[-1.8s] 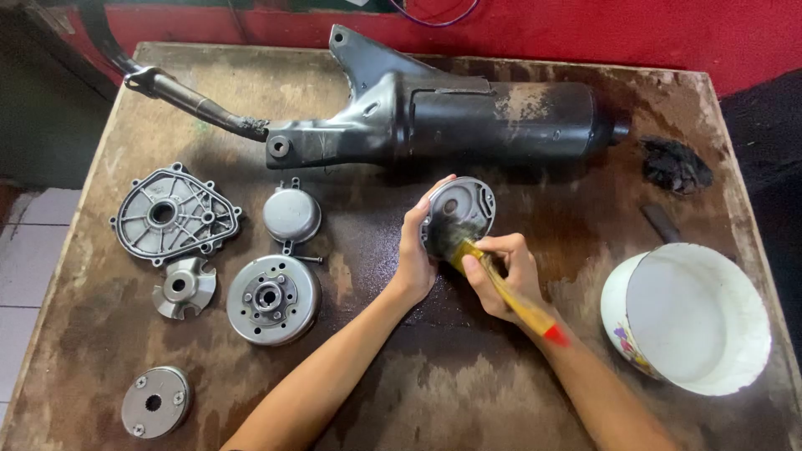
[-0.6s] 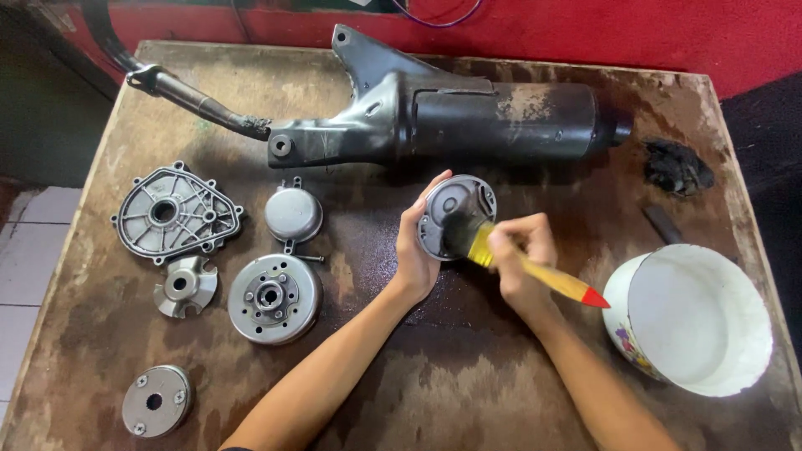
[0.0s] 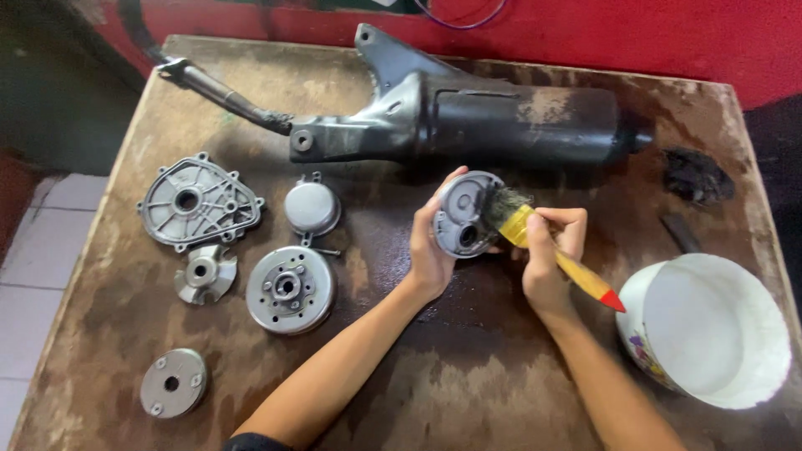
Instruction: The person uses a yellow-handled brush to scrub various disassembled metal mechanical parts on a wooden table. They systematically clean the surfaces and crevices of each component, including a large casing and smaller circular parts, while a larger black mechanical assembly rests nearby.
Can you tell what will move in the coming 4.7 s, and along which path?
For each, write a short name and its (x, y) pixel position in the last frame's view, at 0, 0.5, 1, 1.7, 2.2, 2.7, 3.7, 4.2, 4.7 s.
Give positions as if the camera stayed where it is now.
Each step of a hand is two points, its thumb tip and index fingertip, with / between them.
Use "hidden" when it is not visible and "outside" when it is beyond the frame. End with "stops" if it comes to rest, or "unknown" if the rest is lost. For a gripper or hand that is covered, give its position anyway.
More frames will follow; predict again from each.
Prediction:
yellow-handled brush with red tip: (549, 249) (492, 237) (198, 280) (265, 167) (292, 159) (557, 237) (575, 262) (564, 282) (574, 273)
round dished metal cover: (471, 214) (375, 184) (122, 307) (145, 323) stops
ribbed metal gear casing: (198, 203) (198, 203) (198, 203) (196, 204) (182, 183) (425, 220) (491, 221) (475, 218) (481, 221)
left hand: (435, 199)/(466, 169) (374, 157)/(379, 138) (132, 280)/(123, 267) (187, 195)/(142, 177) (178, 167)/(155, 145) (367, 193)/(437, 180) (437, 188)/(492, 186) (430, 191)/(487, 191) (435, 193)/(482, 197)
right hand: (534, 218)/(541, 214) (475, 206)/(469, 202) (155, 288)/(169, 283) (228, 144)/(241, 161) (267, 134)/(261, 147) (506, 207)/(499, 211) (537, 229)/(532, 233) (525, 258)/(518, 262) (550, 237)/(542, 248)

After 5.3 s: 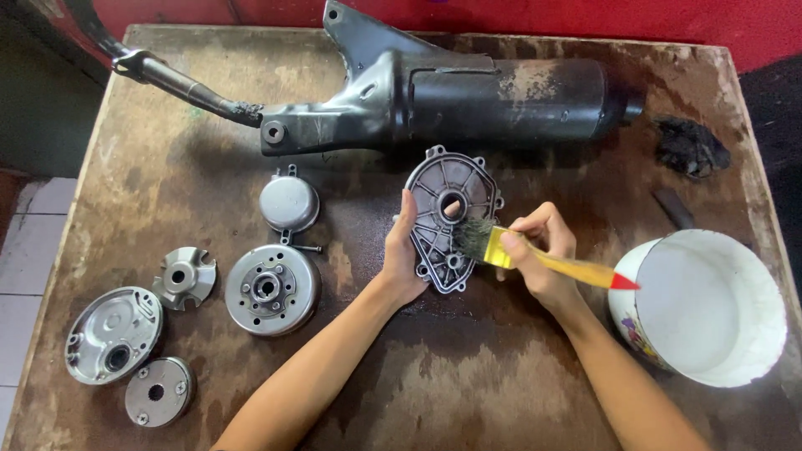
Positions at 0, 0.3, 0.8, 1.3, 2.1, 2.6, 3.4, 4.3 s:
yellow-handled brush with red tip: (541, 259) (549, 252) (549, 267) (548, 266) (560, 245) (552, 241) (549, 260) (553, 253)
left hand: (403, 186)/(456, 186) (406, 191)/(455, 189) (392, 186)/(456, 178) (397, 183)/(454, 182) (407, 192)/(459, 186) (406, 191)/(456, 187) (414, 191)/(464, 189) (400, 191)/(436, 178)
right hand: (507, 233)/(520, 228) (507, 233)/(518, 239) (507, 246)/(519, 248) (529, 230)/(535, 230) (549, 214)/(550, 213) (523, 215)/(525, 218) (513, 241)/(519, 239) (525, 226)/(530, 229)

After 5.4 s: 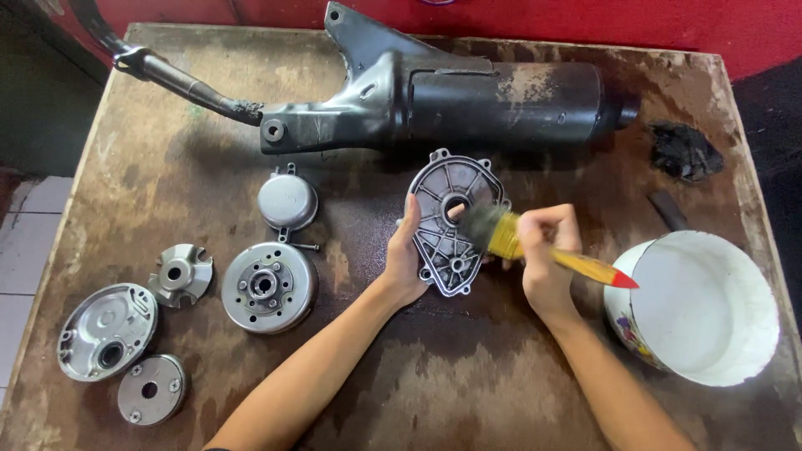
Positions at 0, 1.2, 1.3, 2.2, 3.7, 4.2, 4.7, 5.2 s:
yellow-handled brush with red tip: (545, 251) (526, 254) (510, 271) (526, 260) (534, 264) (524, 262) (533, 243) (525, 241)
ribbed metal gear casing: (454, 220) (467, 228) (470, 228) (465, 223) (449, 215) (446, 213) (471, 231) (466, 229)
left hand: (411, 192)/(459, 191) (423, 206)/(479, 217) (423, 210)/(479, 218) (417, 201)/(472, 205) (392, 191)/(451, 187) (380, 181)/(450, 178) (406, 191)/(488, 207) (395, 188)/(483, 204)
right hand: (512, 229)/(517, 233) (519, 223)/(531, 213) (487, 251)/(501, 235) (499, 240)/(502, 229) (505, 236)/(519, 231) (492, 237)/(501, 228) (499, 231)/(506, 210) (490, 252)/(490, 235)

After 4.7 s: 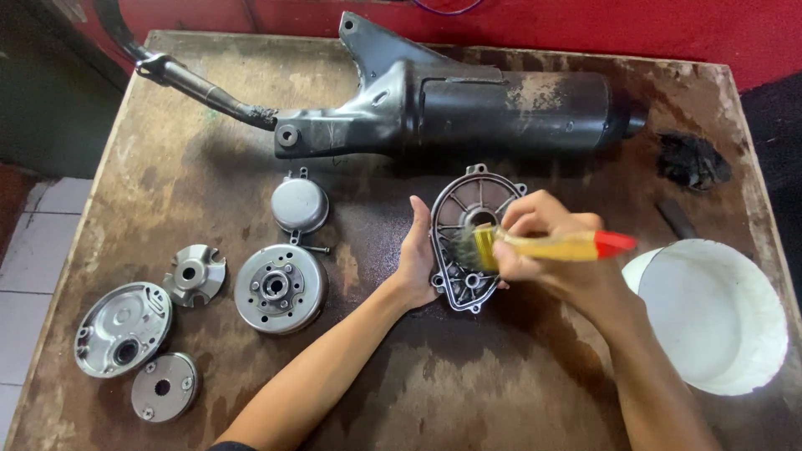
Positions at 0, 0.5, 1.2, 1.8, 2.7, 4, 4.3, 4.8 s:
yellow-handled brush with red tip: (539, 248) (531, 246) (541, 233) (539, 240) (533, 259) (565, 267) (567, 259) (570, 259)
ribbed metal gear casing: (476, 236) (472, 233) (477, 236) (479, 236) (476, 235) (459, 224) stops
left hand: (413, 195)/(494, 212) (403, 192)/(489, 209) (418, 197)/(497, 204) (418, 198)/(498, 212) (412, 197)/(490, 209) (387, 195)/(471, 193) (387, 194)/(461, 187) (387, 191)/(475, 186)
right hand: (505, 235)/(512, 215) (496, 256)/(496, 239) (525, 212)/(535, 215) (525, 212)/(537, 220) (503, 257)/(516, 262) (530, 257)/(543, 266) (528, 255)/(543, 264) (542, 238)/(550, 235)

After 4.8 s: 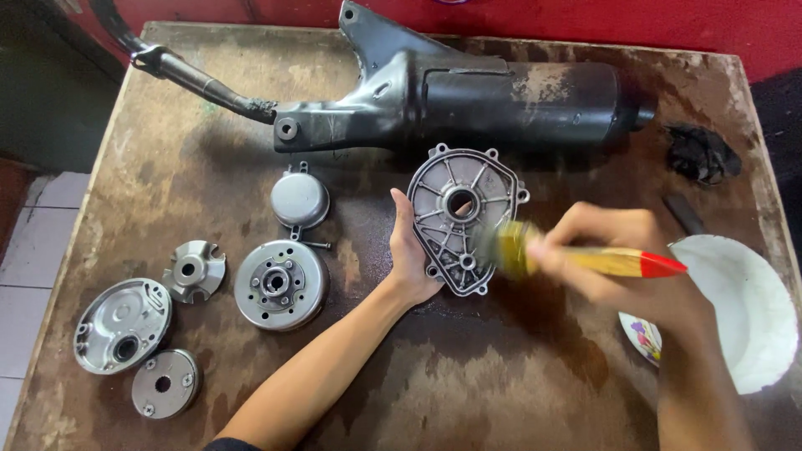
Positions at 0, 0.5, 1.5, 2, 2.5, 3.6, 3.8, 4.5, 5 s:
yellow-handled brush with red tip: (575, 257) (573, 235) (571, 262) (552, 271) (536, 257) (545, 248) (552, 253) (532, 292) (564, 273)
ribbed metal gear casing: (464, 218) (461, 218) (468, 224) (468, 223) (481, 235) (479, 232) (481, 232) (470, 223) (470, 224)
left hand: (389, 187)/(478, 182) (392, 186)/(481, 187) (398, 190)/(481, 190) (400, 192)/(473, 191) (420, 195)/(494, 202) (419, 194)/(495, 200) (422, 193)/(497, 206) (406, 190)/(478, 193) (400, 192)/(475, 193)
right hand: (546, 235)/(555, 232) (549, 218)/(560, 228) (533, 258)/(544, 252) (524, 252)/(533, 253) (509, 247)/(524, 244) (519, 232)/(539, 229) (518, 257)/(522, 253) (503, 287)/(519, 281) (533, 260)/(547, 261)

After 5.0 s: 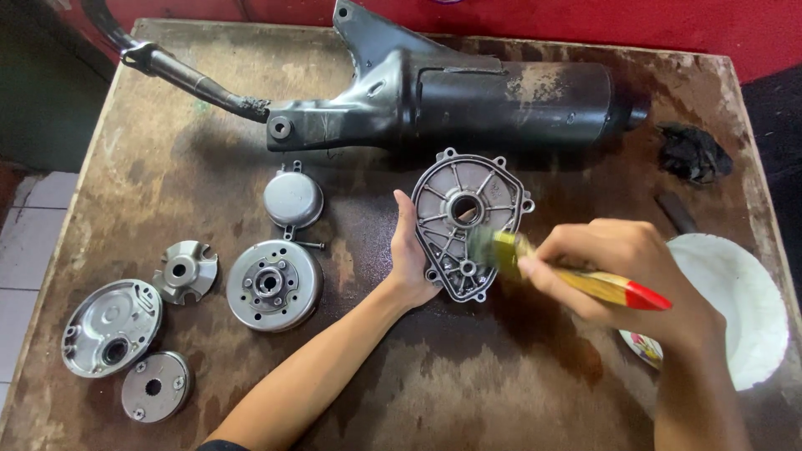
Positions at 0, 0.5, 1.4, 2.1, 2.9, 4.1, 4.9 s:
yellow-handled brush with red tip: (561, 272) (569, 255) (577, 268) (574, 233) (577, 226) (215, 167) (228, 181)
ribbed metal gear casing: (467, 223) (457, 219) (468, 225) (463, 223) (467, 227) (185, 167) (147, 180)
left hand: (398, 191)/(472, 192) (387, 186)/(470, 184) (397, 190)/(476, 193) (401, 190)/(481, 191) (412, 191)/(490, 196) (145, 157)/(143, 159) (204, 263)/(169, 227)
right hand: (531, 259)/(545, 260) (541, 235)/(553, 240) (542, 252)/(551, 253) (543, 236)/(547, 233) (551, 223)/(561, 225) (190, 162)/(210, 155) (205, 171)/(226, 168)

